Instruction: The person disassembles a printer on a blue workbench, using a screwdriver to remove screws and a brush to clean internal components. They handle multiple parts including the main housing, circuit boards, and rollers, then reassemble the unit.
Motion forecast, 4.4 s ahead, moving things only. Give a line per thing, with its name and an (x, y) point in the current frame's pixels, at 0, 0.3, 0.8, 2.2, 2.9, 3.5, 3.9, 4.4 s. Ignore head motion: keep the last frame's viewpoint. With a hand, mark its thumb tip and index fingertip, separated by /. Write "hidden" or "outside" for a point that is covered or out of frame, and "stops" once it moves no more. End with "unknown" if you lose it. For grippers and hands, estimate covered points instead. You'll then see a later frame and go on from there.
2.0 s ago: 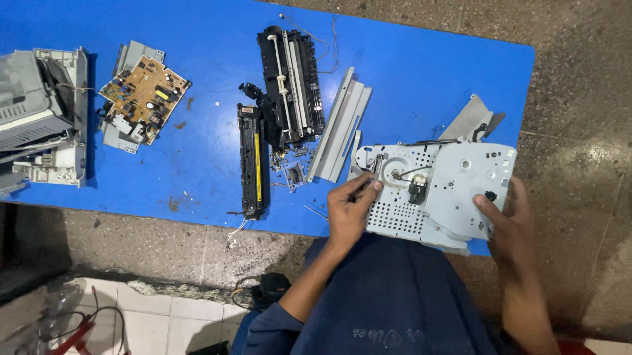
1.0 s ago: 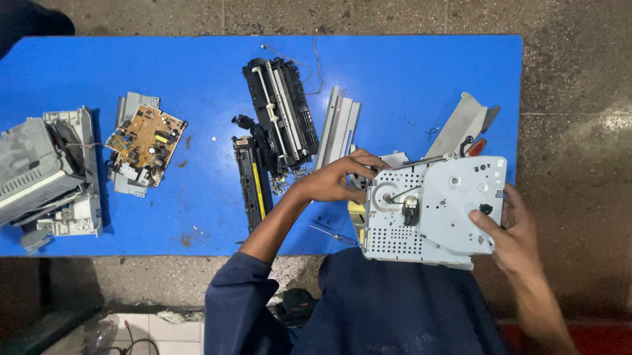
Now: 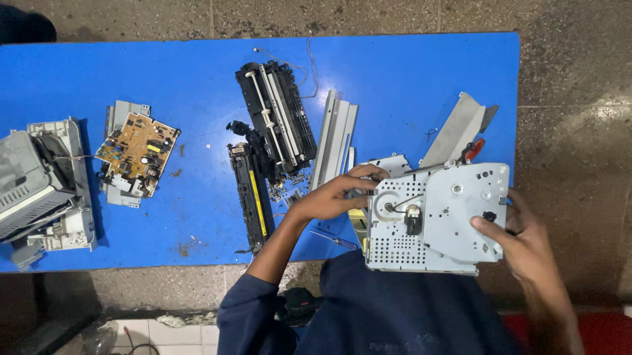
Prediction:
grey perforated metal printer chassis: (436, 218) (438, 220) (438, 223) (451, 222) (437, 223) (443, 222) (442, 221) (438, 220)
left hand: (370, 206)/(386, 192) (376, 211)/(385, 185) (380, 206)/(386, 187) (406, 276)/(414, 267) (392, 279)/(401, 271) (395, 277)/(401, 275) (373, 269)/(383, 264) (380, 269)/(387, 262)
right hand: (476, 222)/(496, 190) (481, 225)/(497, 192) (477, 227)/(517, 185) (414, 273)/(421, 270) (450, 277)/(458, 277) (433, 275)/(440, 273) (429, 273)/(431, 269) (421, 277)/(431, 266)

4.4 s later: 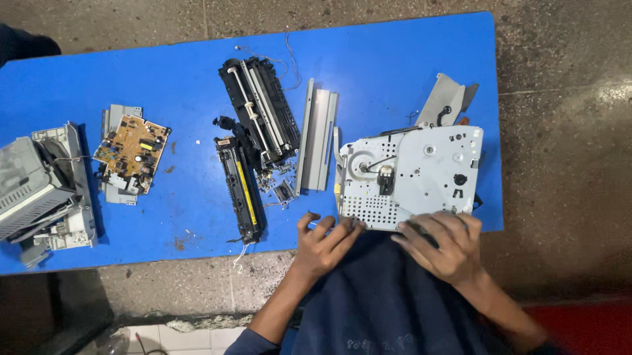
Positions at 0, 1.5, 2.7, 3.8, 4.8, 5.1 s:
grey perforated metal printer chassis: (409, 179) (398, 163) (405, 169) (402, 170) (407, 179) (406, 182)
small black wired component: (386, 180) (375, 172) (377, 178) (376, 177) (370, 185) (373, 195)
left hand: (357, 233)/(360, 224) (347, 184)/(360, 158) (358, 181)/(356, 161) (352, 181)/(356, 154) (361, 186)/(355, 150) (349, 191)/(345, 152)
right hand: (397, 237)/(403, 223) (354, 164)/(348, 117) (360, 164)/(359, 128) (360, 169)/(358, 120) (386, 197)/(392, 182) (379, 210)/(373, 189)

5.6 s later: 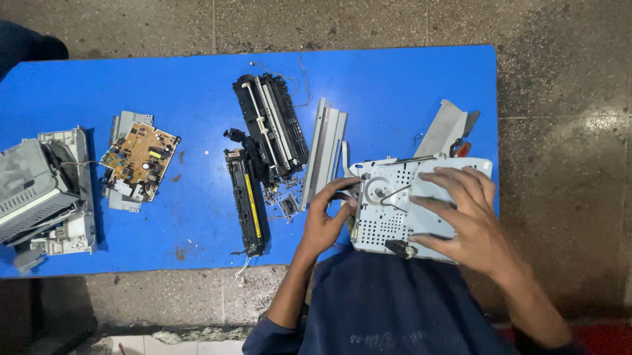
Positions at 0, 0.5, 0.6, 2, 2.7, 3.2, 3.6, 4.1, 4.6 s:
grey perforated metal printer chassis: (419, 208) (421, 205) (418, 203) (425, 193) (414, 193) (416, 186) (413, 179) (417, 187) (411, 205)
left hand: (356, 204)/(358, 180) (358, 199)/(366, 180) (353, 198)/(364, 176) (385, 202)/(371, 171) (376, 215)/(357, 193) (400, 196)/(378, 169) (413, 184)/(374, 151) (403, 181)/(394, 164) (384, 237)/(382, 205)
right hand: (411, 245)/(411, 203) (389, 231)/(398, 217) (387, 222)/(394, 198) (407, 244)/(394, 230) (396, 272)/(408, 223) (442, 206)/(436, 174) (450, 189)/(436, 157) (444, 212)/(430, 179) (429, 267)/(414, 241)

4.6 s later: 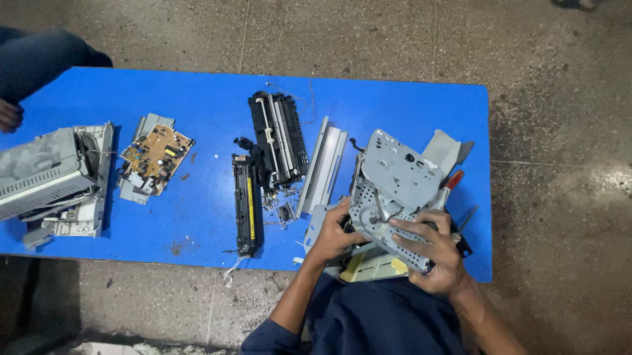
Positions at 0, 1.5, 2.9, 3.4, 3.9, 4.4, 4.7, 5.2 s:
grey perforated metal printer chassis: (397, 205) (402, 205) (396, 203) (396, 196) (399, 193) (396, 189) stops
left hand: (372, 237)/(372, 207) (357, 244)/(362, 228) (347, 238)/(353, 209) (349, 232)/(338, 203) (359, 224)/(343, 197) (349, 223)/(343, 200) (346, 223)/(341, 200) (329, 237)/(307, 222)
right hand: (410, 265)/(395, 234) (393, 279)/(388, 248) (386, 277)/(380, 245) (386, 268)/(380, 237) (388, 261)/(386, 236) (384, 262)/(376, 234) (377, 261)/(372, 234) (424, 278)/(425, 267)

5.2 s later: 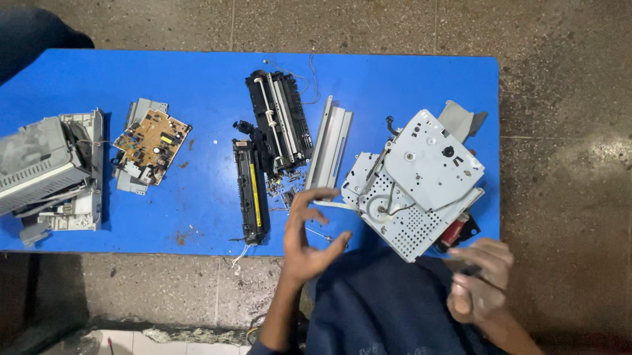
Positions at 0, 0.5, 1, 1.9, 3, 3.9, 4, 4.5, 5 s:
grey perforated metal printer chassis: (417, 185) (428, 193) (444, 196) (434, 196) (432, 191) (433, 188) stops
small black wired component: (468, 269) (451, 243) (427, 230) (420, 223) (415, 226) (405, 214) stops
left hand: (348, 236)/(325, 222) (391, 226)/(400, 211) (391, 225)/(396, 211) (396, 212)/(399, 199) (397, 207)/(397, 195) (393, 211)/(391, 199) (392, 213)/(391, 201) (386, 215)/(392, 203) (387, 214)/(389, 207)
right hand: (453, 278)/(454, 266) (455, 254)/(445, 231) (431, 241)/(436, 219) (413, 237)/(428, 209) (413, 237)/(421, 226) (410, 224)/(412, 215) (411, 226)/(415, 218) stops

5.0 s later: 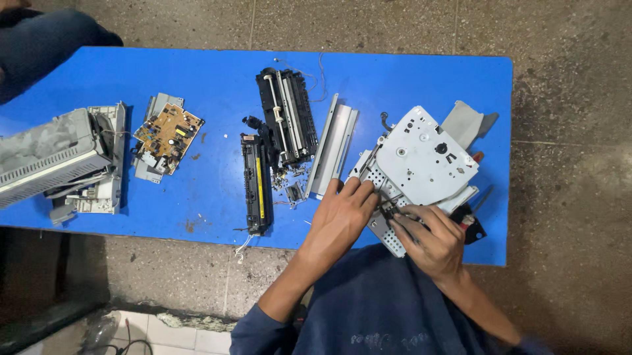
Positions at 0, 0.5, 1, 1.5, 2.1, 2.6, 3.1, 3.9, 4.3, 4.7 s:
left hand: (368, 210)/(371, 202) (373, 215)/(371, 203) (375, 214)/(372, 201) (367, 211)/(368, 204) (364, 229)/(365, 215) (378, 211)/(376, 205) (375, 212)/(376, 197) (387, 217)/(381, 195) (385, 218)/(381, 194) (386, 222)/(381, 195)
right hand: (394, 221)/(401, 215) (398, 222)/(405, 216) (398, 222)/(408, 215) (396, 223)/(402, 212) (397, 220)/(403, 210) (399, 221)/(401, 210) (402, 226)/(394, 212) (390, 225)/(405, 207) (391, 223)/(418, 215) (391, 233)/(417, 240)

